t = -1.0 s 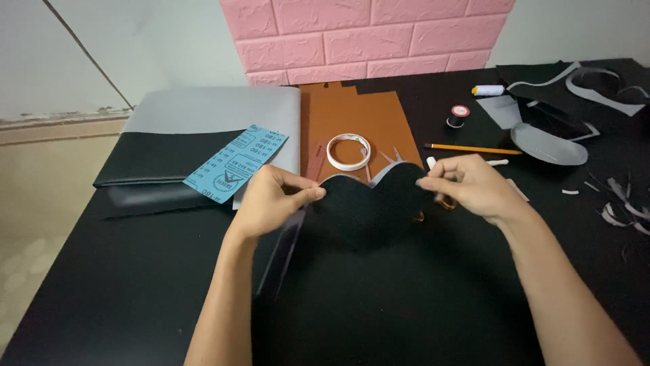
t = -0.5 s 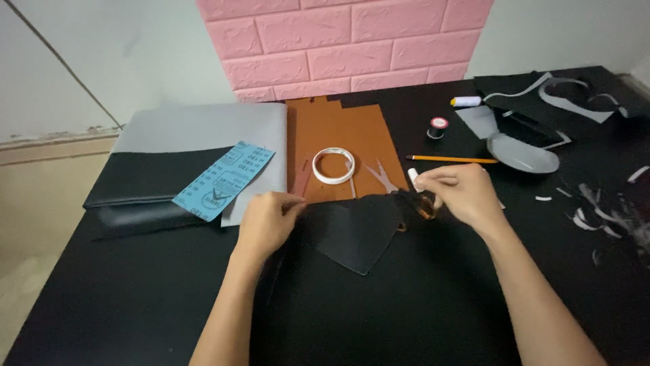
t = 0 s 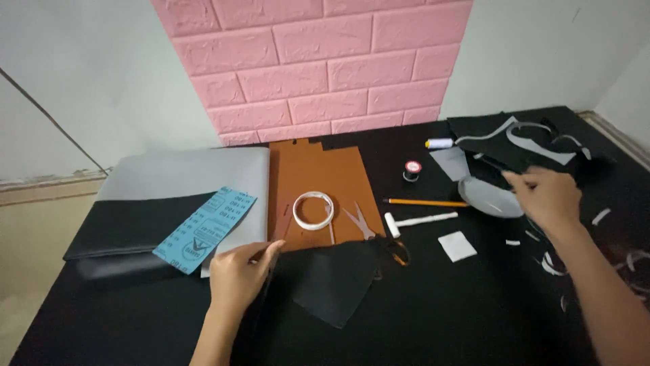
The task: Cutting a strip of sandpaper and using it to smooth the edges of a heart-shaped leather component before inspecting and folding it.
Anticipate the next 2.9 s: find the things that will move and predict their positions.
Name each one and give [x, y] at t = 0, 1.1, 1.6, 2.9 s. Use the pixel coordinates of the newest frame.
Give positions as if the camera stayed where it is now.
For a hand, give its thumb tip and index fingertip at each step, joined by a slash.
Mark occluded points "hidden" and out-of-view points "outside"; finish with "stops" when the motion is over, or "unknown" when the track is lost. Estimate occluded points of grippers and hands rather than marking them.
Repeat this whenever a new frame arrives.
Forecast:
gray leather offcut sheet: hidden [512, 114] [411, 151] [518, 149]
left hand: [282, 248]/[272, 248] [271, 246]/[272, 229] [282, 239]/[283, 219] [320, 240]/[325, 245]
right hand: [504, 174]/[514, 186] [555, 107]/[560, 104] [446, 178]/[450, 163] [554, 167]/[545, 156]

